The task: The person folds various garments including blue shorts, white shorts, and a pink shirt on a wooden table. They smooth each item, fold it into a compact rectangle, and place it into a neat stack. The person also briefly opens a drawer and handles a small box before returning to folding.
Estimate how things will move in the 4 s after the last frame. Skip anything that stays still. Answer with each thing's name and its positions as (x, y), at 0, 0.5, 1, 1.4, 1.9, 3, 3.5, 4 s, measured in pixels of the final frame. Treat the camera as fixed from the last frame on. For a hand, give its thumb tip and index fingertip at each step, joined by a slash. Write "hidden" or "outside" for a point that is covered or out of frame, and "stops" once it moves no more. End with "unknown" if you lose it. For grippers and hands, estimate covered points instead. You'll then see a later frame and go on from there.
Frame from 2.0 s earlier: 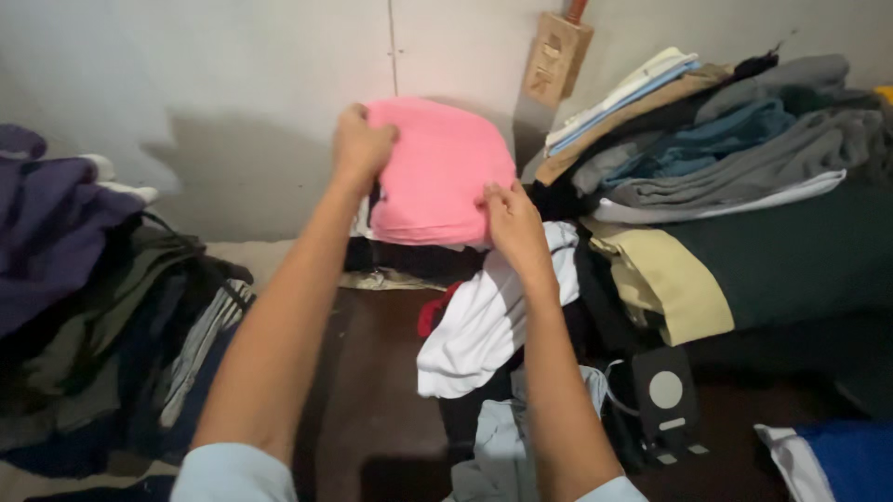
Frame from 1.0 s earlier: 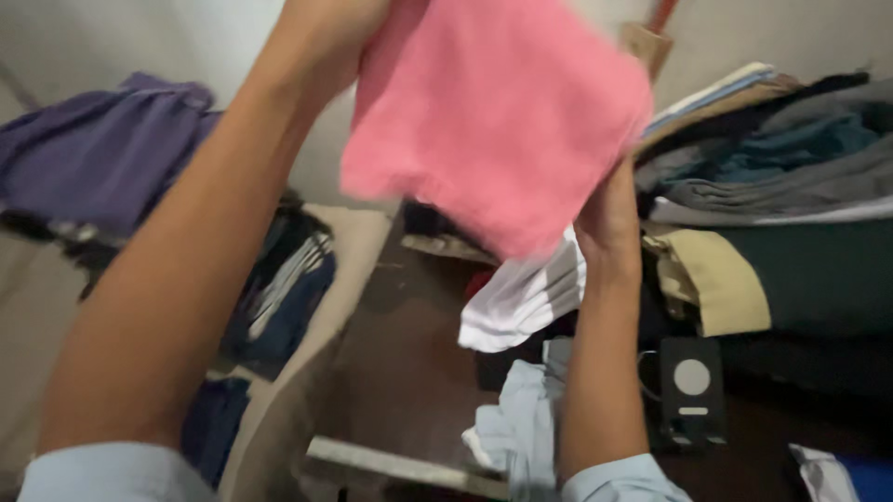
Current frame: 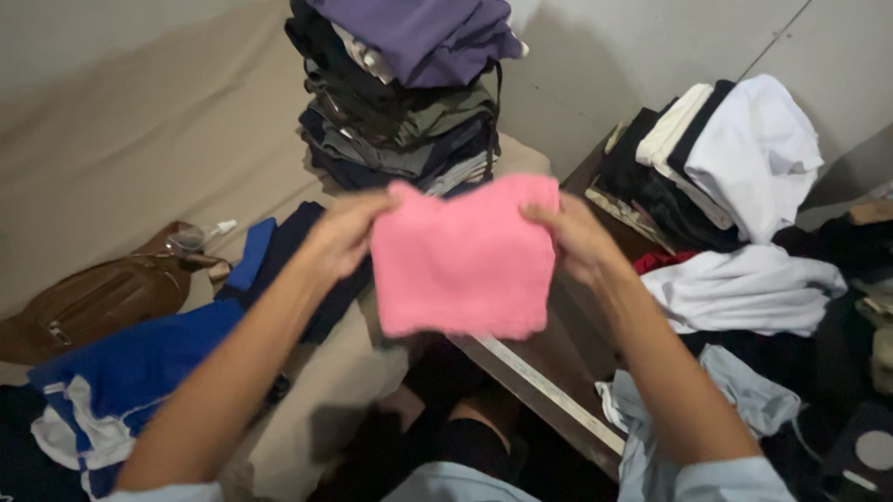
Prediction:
folded pink shirt: (463, 261) (488, 282) (525, 257) (515, 246) (592, 265) (552, 304) (547, 306) (554, 300)
left hand: (396, 196)/(404, 191) (381, 173)/(398, 175) (410, 142)/(431, 143) (450, 99)/(476, 113) (496, 156)/(505, 162) (489, 238)/(502, 234) (486, 249)/(486, 218) (499, 257)/(505, 252)
right hand: (523, 207)/(514, 198) (589, 195)/(581, 202) (655, 172)/(680, 204) (643, 196)/(655, 209) (722, 200)/(743, 214) (628, 254)/(624, 251) (635, 269)/(636, 292) (621, 284)/(629, 302)

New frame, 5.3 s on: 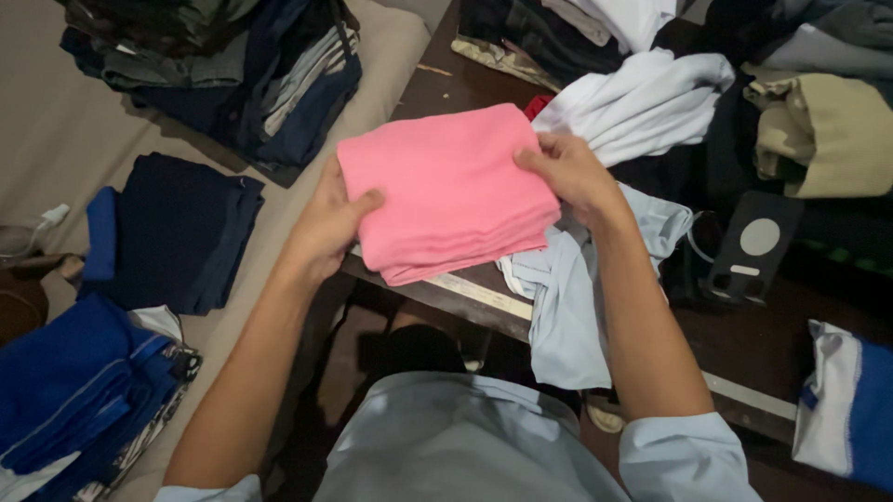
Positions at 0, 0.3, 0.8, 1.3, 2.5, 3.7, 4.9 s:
left hand: (385, 189)/(364, 145) (359, 151)/(374, 145) (372, 149)/(393, 153) (381, 131)/(411, 131) (402, 252)/(370, 167) (382, 206)/(370, 165) (387, 216)/(387, 183)
right hand: (518, 154)/(513, 147) (539, 116)/(520, 127) (525, 159)/(544, 142) (529, 184)/(502, 137) (514, 169)/(481, 139) (511, 247)/(508, 179) (499, 128)/(504, 132)

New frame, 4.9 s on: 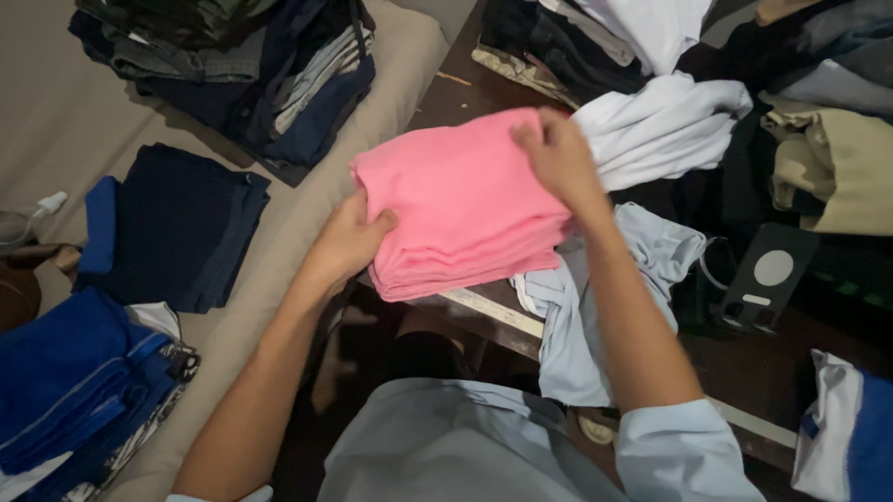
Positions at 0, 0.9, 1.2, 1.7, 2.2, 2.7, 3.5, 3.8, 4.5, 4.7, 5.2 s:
folded pink shirt: (458, 202) (448, 197) (444, 192) (440, 194) (446, 192) (491, 192) (568, 100) stops
folded white garment: (653, 31) (653, 31) (653, 31) (653, 31) (653, 31) outside outside outside outside outside outside
left hand: (397, 214)/(397, 181) (378, 167)/(378, 139) (365, 161)/(372, 150) (373, 175)/(355, 161) (375, 175)/(365, 141) (424, 163)/(409, 128) outside outside outside outside (666, 39)/outside
right hand: (513, 130)/(516, 134) (505, 148)/(515, 149) (498, 130)/(500, 143) (492, 143)/(517, 135) (512, 124)/(536, 109) outside outside outside outside outside outside

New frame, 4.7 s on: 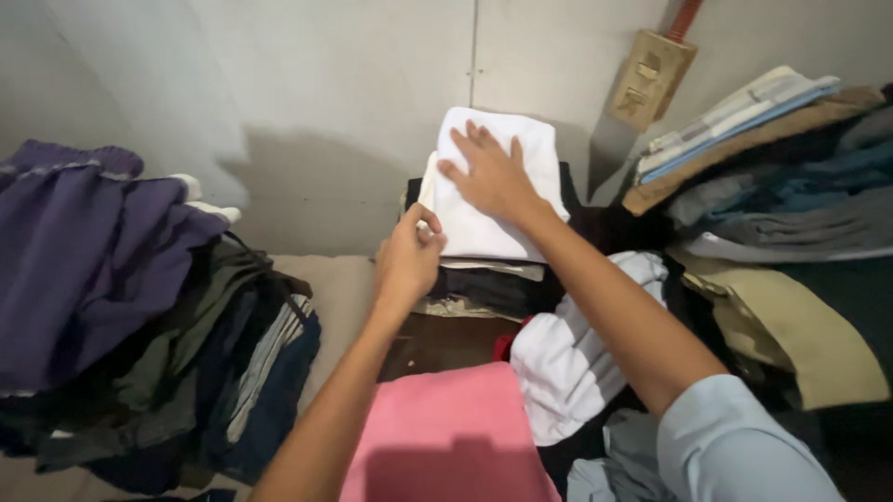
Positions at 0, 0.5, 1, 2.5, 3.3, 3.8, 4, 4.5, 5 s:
folded pink shirt: (446, 435) (446, 435) (446, 435) (406, 422) (494, 175) (485, 164) (477, 163) (468, 166) (468, 166)
folded white garment: (495, 184) (483, 187) (488, 191) (500, 243) stops
left hand: (443, 237)/(432, 229) (521, 268)/(517, 227) (519, 342)/(531, 306) (325, 441)/(339, 414) (521, 243)/(464, 224) (432, 216)/(426, 197) (426, 220)/(400, 188) (436, 198)/(429, 158) (458, 213)/(423, 178)
right hand: (446, 163)/(458, 132) (465, 152)/(467, 129) (450, 164)/(458, 132) (447, 362)/(427, 328) (469, 104)/(481, 74) (467, 169)/(501, 135) (465, 190)/(516, 133) (452, 137)/(456, 96) (404, 156)/(419, 120)

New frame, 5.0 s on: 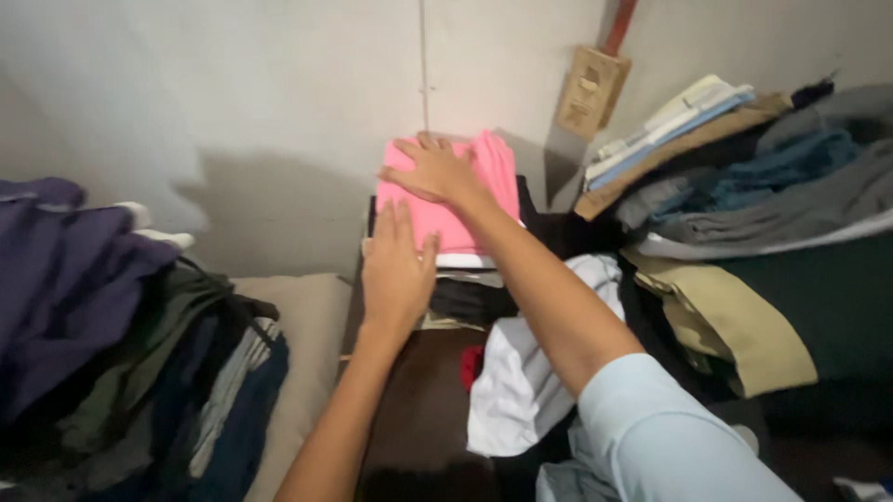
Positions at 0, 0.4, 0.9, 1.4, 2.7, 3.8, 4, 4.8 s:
stack of folded clothes topped with checked cloth: (746, 167) (746, 167) (746, 167) (746, 167) (805, 144) (794, 124) (804, 108) (806, 98)
left hand: (434, 233)/(399, 198) (426, 236)/(394, 199) (493, 311)/(482, 266) (608, 258)/(614, 205) (843, 69)/(826, 56) (682, 151)/(642, 112) (678, 139)/(646, 109) (715, 141)/(696, 98)
right hand: (382, 176)/(398, 141) (392, 171)/(400, 136) (538, 292)/(527, 270) (828, 238)/(843, 189) (831, 220)/(820, 194) (831, 221)/(823, 171) (846, 202)/(828, 152) (813, 39)/(797, 83)

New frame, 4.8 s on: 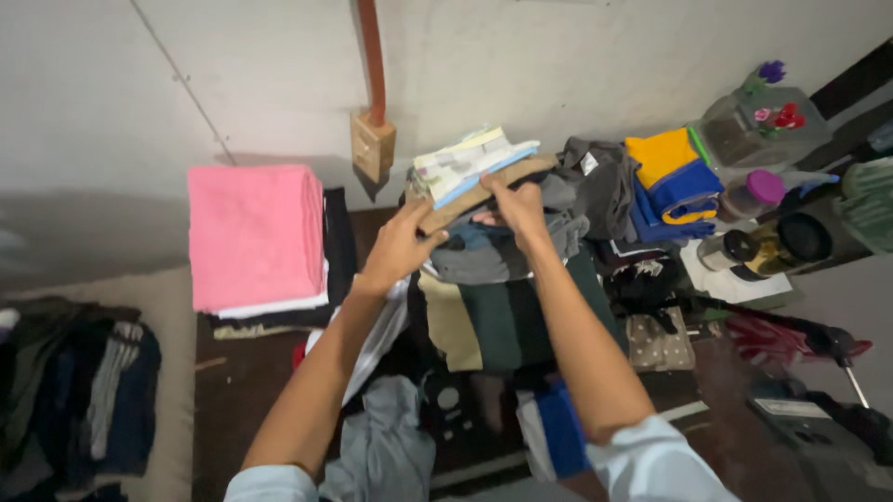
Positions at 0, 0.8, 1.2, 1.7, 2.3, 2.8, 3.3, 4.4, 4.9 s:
stack of folded clothes topped with checked cloth: (491, 202) (483, 202) (484, 226) (476, 230) (511, 238) (526, 276) (539, 280) (554, 285) (550, 283)
left hand: (440, 234)/(428, 200) (399, 200)/(406, 217) (402, 217)/(421, 230) (401, 227)/(426, 233) (410, 244)/(417, 231) (449, 274)/(427, 256) (469, 280)/(442, 270) (458, 306)/(458, 285) (459, 317)/(451, 294)
right hand: (485, 174)/(487, 190) (596, 231)/(606, 246) (587, 193)/(557, 229) (573, 210)/(556, 225) (651, 271)/(626, 258) (683, 296)/(683, 285) (570, 275)/(624, 260) (619, 291)/(630, 291) (586, 308)/(646, 279)

